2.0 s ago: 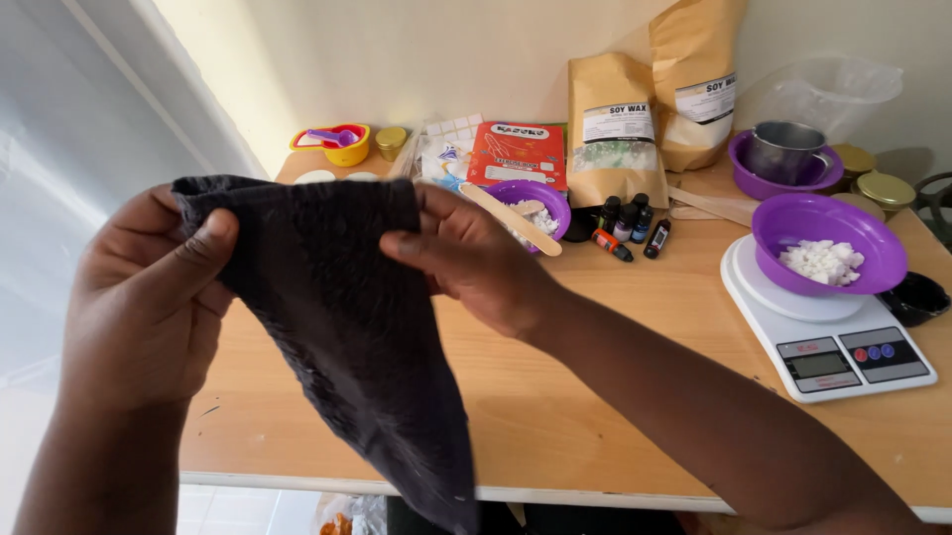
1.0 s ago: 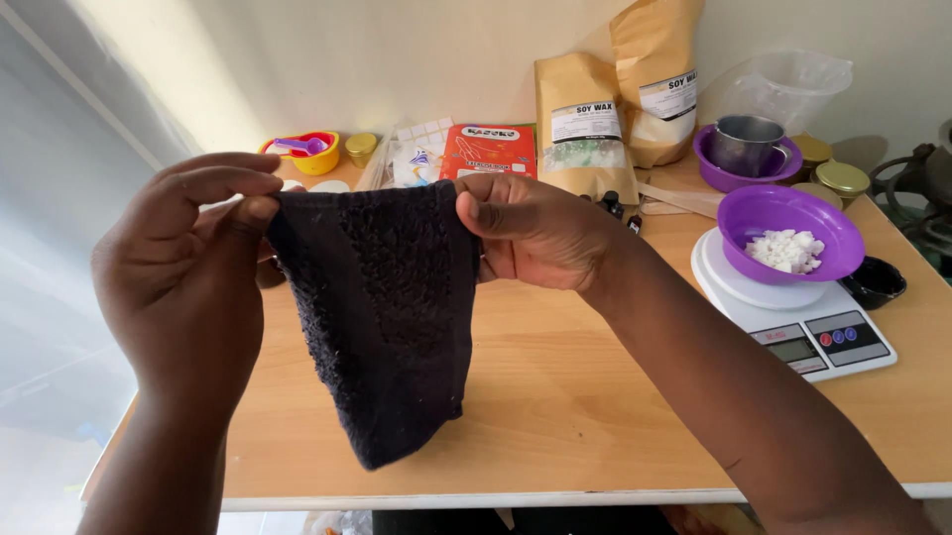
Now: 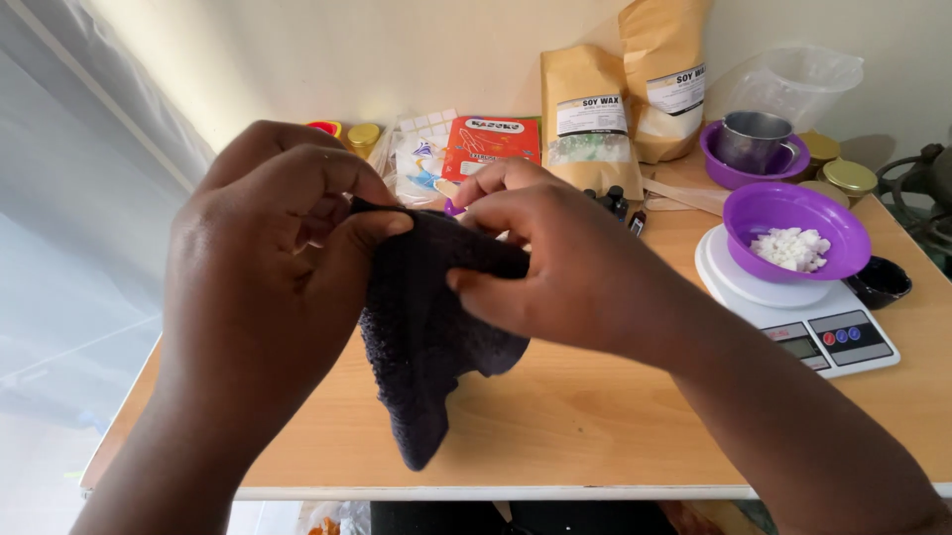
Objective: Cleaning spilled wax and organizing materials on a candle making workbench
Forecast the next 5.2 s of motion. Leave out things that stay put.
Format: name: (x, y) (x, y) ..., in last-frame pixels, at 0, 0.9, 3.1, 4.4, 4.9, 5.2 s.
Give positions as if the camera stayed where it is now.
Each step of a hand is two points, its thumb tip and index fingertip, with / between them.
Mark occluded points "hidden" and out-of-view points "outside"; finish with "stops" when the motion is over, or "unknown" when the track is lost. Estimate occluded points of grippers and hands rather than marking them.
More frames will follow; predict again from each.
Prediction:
dark grey washcloth: (419, 327) (524, 444) (595, 403) (470, 357) (262, 370) (264, 374)
left hand: (375, 221)/(383, 205) (489, 440)/(470, 446) (568, 464)/(562, 439) (491, 397)/(496, 323) (287, 408)/(275, 339) (314, 395)/(289, 338)
right hand: (460, 283)/(464, 273) (609, 390)/(594, 391) (679, 414)/(663, 372) (449, 396)/(471, 333) (241, 411)/(252, 348) (279, 410)/(272, 354)

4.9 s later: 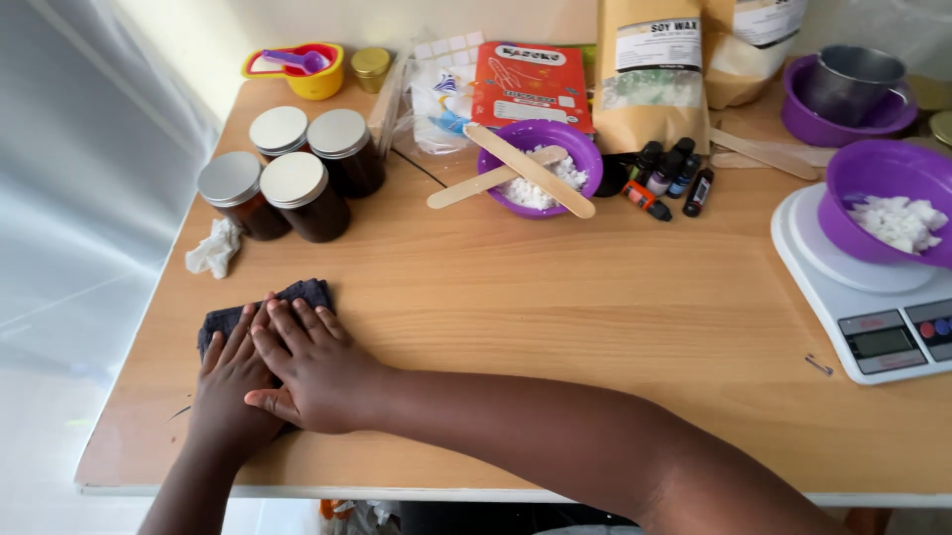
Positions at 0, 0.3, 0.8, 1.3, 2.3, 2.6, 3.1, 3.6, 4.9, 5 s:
dark grey washcloth: (268, 349) (272, 355) (565, 334) (683, 429) (272, 426) (223, 388) (191, 354) (189, 356) (183, 341) (183, 341)
left hand: (299, 387)/(280, 312) (329, 373)/(296, 310) (607, 355)/(594, 289) (745, 514)/(753, 411) (294, 449)/(297, 378) (237, 409)/(245, 345) (209, 373)/(207, 305) (199, 366)/(194, 311) (377, 215)/(414, 232) (383, 215)/(412, 233)
right hand: (249, 401)/(255, 325) (293, 400)/(279, 332) (582, 378)/(571, 296) (697, 530)/(700, 427) (286, 489)/(245, 411) (229, 439)/(194, 367) (217, 392)/(200, 344) (547, 457)/(569, 454) (473, 74)/(468, 74) (449, 86)/(448, 92)

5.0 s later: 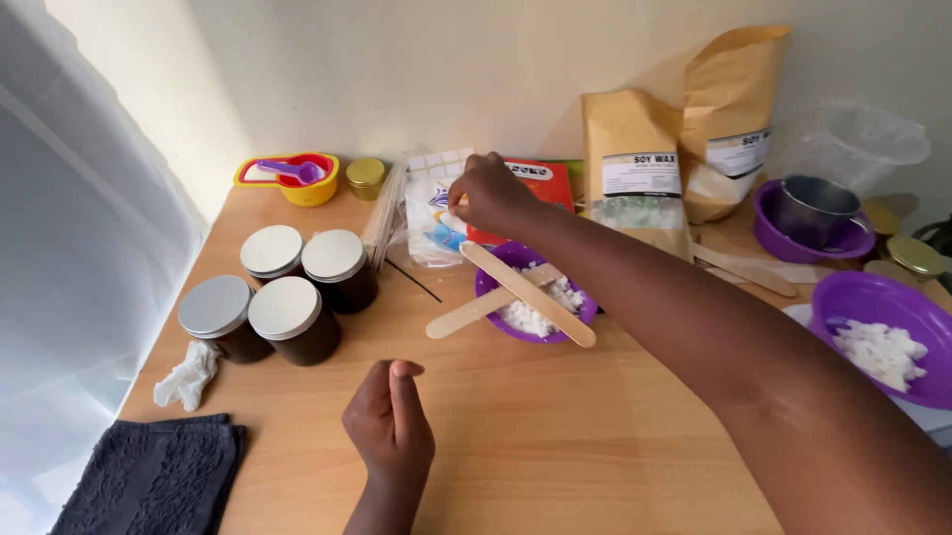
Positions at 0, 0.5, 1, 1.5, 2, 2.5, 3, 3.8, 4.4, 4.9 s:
white paper napkin: hidden hidden hidden hidden (474, 162) (469, 156) outside (825, 531) (920, 501) (710, 466)
left hand: (396, 365)/(423, 376) (402, 378)/(420, 390) (378, 386)/(416, 378) (387, 379)/(423, 375) (395, 375)/(430, 373) (429, 418)/(455, 352) outside unknown
right hand: (453, 209)/(452, 214) (451, 224)/(452, 231) (450, 216)/(459, 225) (465, 171)/(472, 184) (462, 129)/(460, 138) (539, 221)/(541, 240) outside/(744, 471) outside/(781, 520) outside (723, 519)/(709, 490)

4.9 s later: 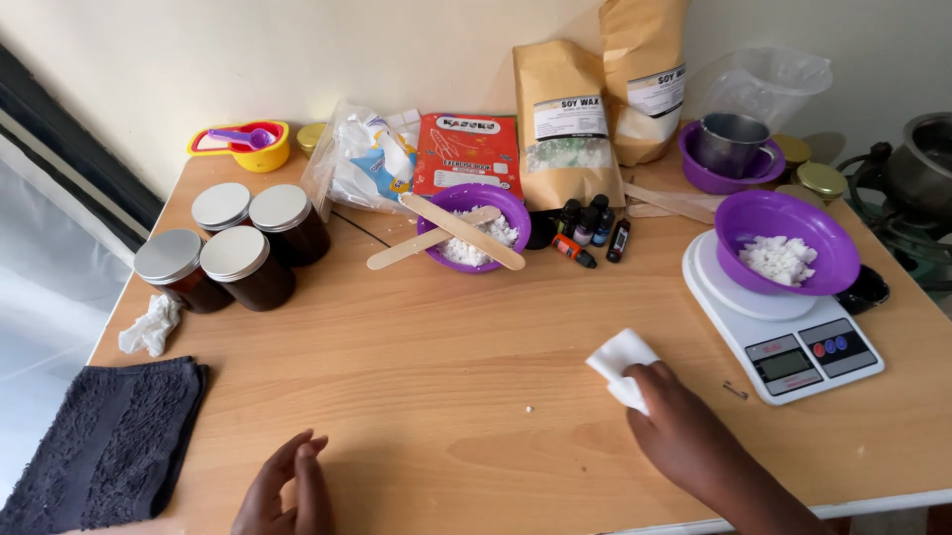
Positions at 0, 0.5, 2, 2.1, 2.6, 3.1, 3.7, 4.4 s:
white paper napkin: (625, 369) (359, 395) (320, 460) (436, 389) (683, 401) (663, 394) (610, 464) (546, 429)
left hand: (303, 449)/(317, 436) (264, 474)/(281, 456) (336, 462)/(346, 459) (373, 472)/(371, 459) (384, 455)/(361, 411) (567, 496)/(533, 431) (451, 438)/(473, 419) (583, 435)/(574, 373)
right hand: (634, 411)/(623, 389) (363, 396)/(348, 391) (373, 484)/(312, 502) (472, 426)/(413, 405) (729, 432)/(698, 414) (695, 441)/(669, 423) outside/(634, 532) (585, 431)/(579, 376)

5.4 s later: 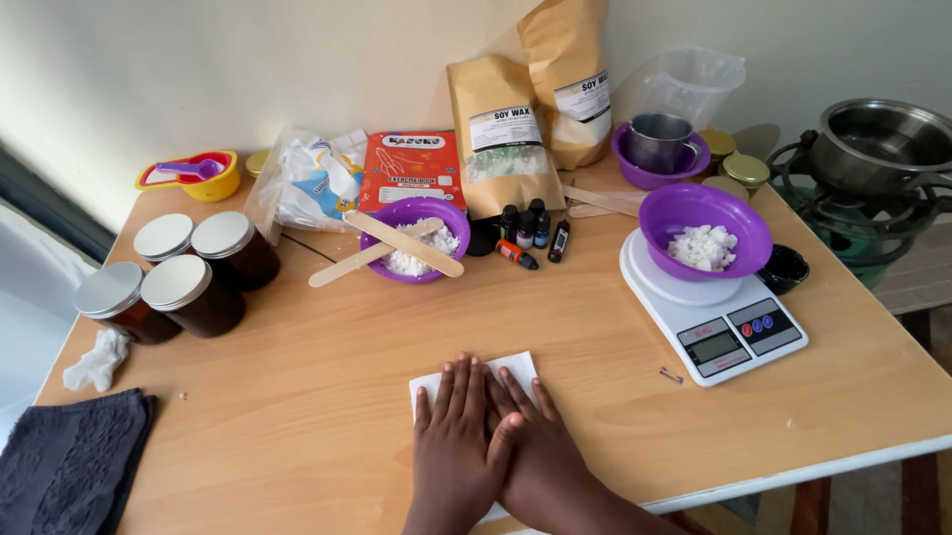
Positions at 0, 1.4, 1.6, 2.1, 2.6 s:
left hand: (515, 418)/(478, 362) (523, 440)/(503, 380) (573, 453)/(510, 389) (521, 450)/(486, 391) (493, 439)/(466, 384)
right hand: (474, 446)/(463, 381) (491, 429)/(492, 373) (486, 429)/(497, 371) (505, 425)/(485, 384) (512, 421)/(495, 376)

